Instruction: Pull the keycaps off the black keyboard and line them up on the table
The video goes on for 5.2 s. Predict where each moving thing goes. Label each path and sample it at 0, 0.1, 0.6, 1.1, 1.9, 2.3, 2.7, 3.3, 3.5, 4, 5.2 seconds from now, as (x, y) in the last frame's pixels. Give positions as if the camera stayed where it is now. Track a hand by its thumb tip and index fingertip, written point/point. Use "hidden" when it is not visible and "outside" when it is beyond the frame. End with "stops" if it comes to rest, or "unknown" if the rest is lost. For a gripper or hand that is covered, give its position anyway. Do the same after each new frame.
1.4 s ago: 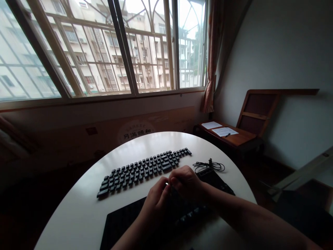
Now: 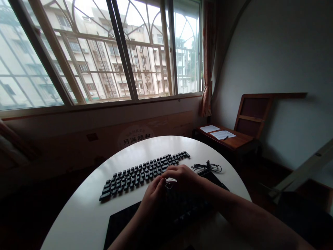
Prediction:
wire keycap puller: (171, 184) (172, 182) hidden hidden hidden hidden hidden hidden hidden (229, 169) (224, 171)
small black keycap: (163, 178) (165, 176) (183, 164) (182, 165) (179, 165) stops
left hand: (167, 179)/(169, 183) (164, 177)/(169, 183) (162, 178)/(174, 190) (162, 178)/(174, 192) (163, 179)/(175, 195) (163, 178)/(175, 196) (163, 179)/(175, 195) (166, 180)/(175, 196) (174, 187)/(175, 201) (181, 205)/(183, 203) (184, 208)/(182, 191)
right hand: (166, 184)/(162, 181) (167, 182)/(164, 178) (184, 168)/(183, 166) (184, 166)/(181, 165) (182, 166)/(179, 165) (181, 166)/(178, 165) (182, 166)/(178, 163) (178, 158)/(176, 159) (178, 155)/(177, 160) (218, 167)/(217, 165) (220, 171)/(219, 177)

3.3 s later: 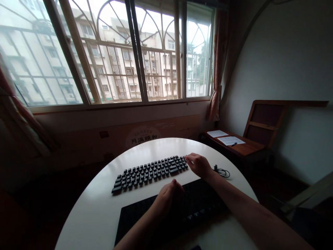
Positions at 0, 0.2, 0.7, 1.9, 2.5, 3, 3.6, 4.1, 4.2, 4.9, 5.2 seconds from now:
wire keycap puller: hidden hidden (239, 174) (233, 175) (232, 179) (245, 181) (224, 205) (183, 177) (185, 179) (193, 177) (194, 175)
small black keycap: hidden hidden hidden hidden hidden (235, 190) (205, 192) (170, 177) (172, 179) (178, 181) (178, 181)
left hand: (176, 178)/(183, 195) (184, 185)/(183, 199) (189, 204)/(191, 203) (192, 208)/(189, 191) (191, 209)/(190, 192) (191, 208)/(190, 192) (192, 203)/(193, 191) (167, 179)/(174, 184) (171, 179)/(174, 187) (178, 181)/(178, 193) (177, 182)/(177, 193)
right hand: (187, 159)/(184, 160) (189, 155)/(186, 160) (228, 171)/(226, 169) (229, 175)/(228, 181) (228, 179)/(229, 189) (242, 173)/(240, 182) (216, 202)/(215, 206) (184, 177)/(179, 184) (186, 175)/(181, 183) (191, 175)/(187, 182) (193, 169)/(187, 177)

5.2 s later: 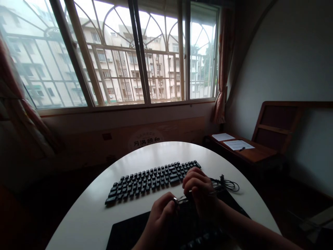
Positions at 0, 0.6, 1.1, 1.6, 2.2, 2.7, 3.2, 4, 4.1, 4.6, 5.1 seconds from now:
wire keycap puller: (195, 196) (179, 203) (180, 200) (185, 195) hidden hidden hidden (220, 163) (232, 171) (257, 202) (263, 204)
small black keycap: (176, 201) (169, 194) (170, 192) (175, 191) (194, 170) (193, 173) stops
left hand: (176, 200)/(176, 213) (170, 196)/(176, 197) (170, 193)/(175, 197) (171, 192)/(176, 203) (174, 194)/(177, 202) (174, 194)/(176, 202) (174, 194)/(177, 202) (183, 220)/(185, 219) (185, 226)/(185, 210) (187, 222)/(185, 202) (187, 222)/(185, 200)
right hand: (194, 189)/(187, 197) (171, 201)/(166, 197) (172, 202)/(167, 195) (178, 198)/(173, 191) (194, 173)/(194, 172) (193, 175)/(192, 172) (192, 176)/(191, 172) (234, 149)/(216, 155) (250, 156)/(227, 167) (247, 197)/(245, 192) (254, 199)/(255, 205)

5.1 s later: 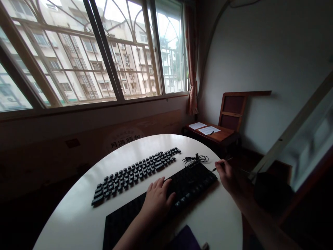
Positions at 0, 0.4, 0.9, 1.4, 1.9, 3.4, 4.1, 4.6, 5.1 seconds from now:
wire keycap puller: (221, 165) (218, 168) (215, 169) (220, 169) (217, 170) (226, 178) (195, 194) (199, 186) (178, 166)
long black keycap: hidden hidden hidden hidden hidden (209, 171) (174, 187) (173, 181) (164, 174)
left hand: (173, 194)/(170, 180) (173, 194)/(170, 180) (173, 194)/(170, 180) (174, 195)/(171, 181) (175, 193)/(171, 180) (189, 212)/(190, 192) (174, 189)/(175, 188) (171, 186)/(172, 183) (165, 179)/(164, 174)
right hand: (216, 163)/(218, 167) (214, 164)/(216, 170) (209, 170)/(211, 173) (214, 167)/(216, 172) (210, 169)/(213, 174) (214, 175)/(215, 177) (185, 195)/(187, 200) (190, 185)/(193, 191) (168, 156)/(164, 158)

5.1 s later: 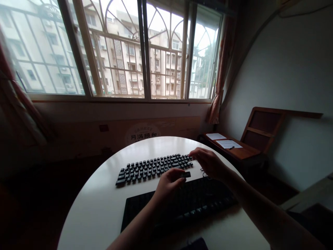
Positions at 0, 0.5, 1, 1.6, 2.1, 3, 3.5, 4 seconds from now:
wire keycap puller: (204, 170) (192, 177) (206, 169) hidden hidden hidden hidden (209, 166)
long black keycap: (186, 174) (184, 172) (199, 157) (197, 162) (197, 163) (197, 163) (197, 164) (200, 166)
right hand: (195, 158)/(190, 159) (187, 177)/(184, 177) (199, 157)/(197, 156) (196, 165)/(196, 162) (196, 166)/(195, 163) (196, 164)/(194, 162) (197, 165)/(194, 162) (205, 149)/(202, 149)

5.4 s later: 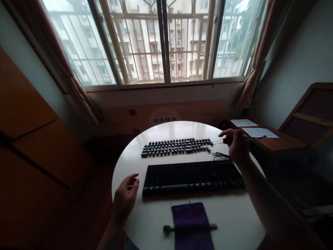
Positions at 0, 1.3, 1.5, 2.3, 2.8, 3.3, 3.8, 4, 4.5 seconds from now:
wire keycap puller: (225, 140) (150, 180) (150, 179) hidden hidden hidden (152, 177) (152, 176) (154, 172)
small black keycap: hidden hidden hidden hidden hidden hidden (143, 188) (143, 187) (137, 169)
left hand: (137, 181)/(137, 176) (141, 197)/(145, 192) (142, 197)/(145, 192) (143, 194)/(146, 192) (143, 193)/(146, 192) (142, 192)/(145, 191) (143, 190)/(146, 189) (144, 189)/(146, 189) (136, 170)/(137, 169)
right hand: (239, 131)/(220, 138) (146, 183)/(148, 184) (145, 184)/(147, 185) (145, 191)/(144, 190) (144, 191)/(144, 189) (144, 191)/(144, 188) (144, 187)/(146, 185) (144, 187)/(147, 185) (149, 177)/(150, 179)

